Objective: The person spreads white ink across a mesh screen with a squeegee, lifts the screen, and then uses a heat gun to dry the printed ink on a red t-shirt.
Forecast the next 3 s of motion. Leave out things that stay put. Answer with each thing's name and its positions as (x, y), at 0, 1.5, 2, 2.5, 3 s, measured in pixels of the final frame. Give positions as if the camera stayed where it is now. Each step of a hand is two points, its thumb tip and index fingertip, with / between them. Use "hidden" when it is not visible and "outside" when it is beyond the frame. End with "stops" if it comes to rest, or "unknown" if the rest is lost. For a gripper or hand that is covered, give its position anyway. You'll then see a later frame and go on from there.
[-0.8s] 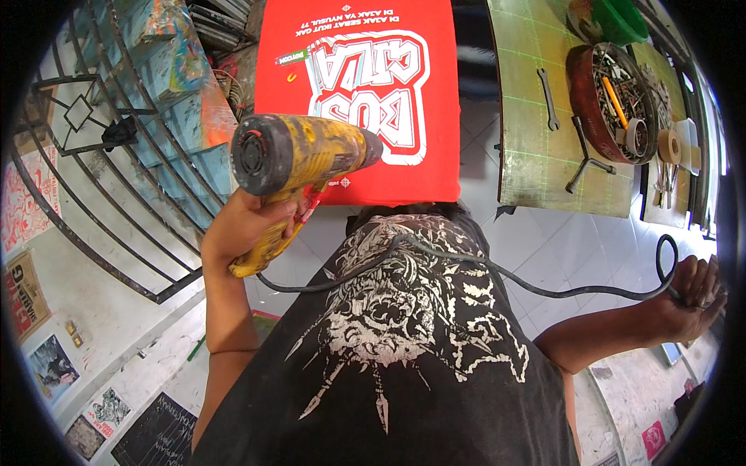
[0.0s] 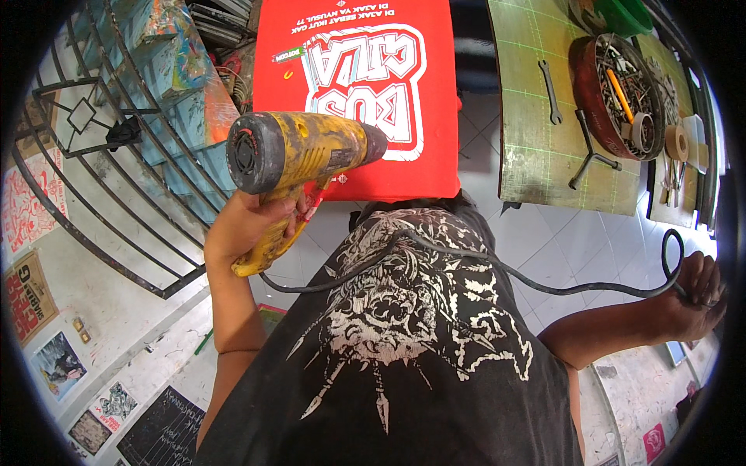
yellow heat gun with black cord: (298, 163) (273, 152) (293, 149) (218, 178) (226, 170)
left hand: (296, 204)/(302, 189) (273, 189)/(281, 171) (299, 194)/(305, 173) (222, 212)/(225, 192) (230, 204)/(234, 187)

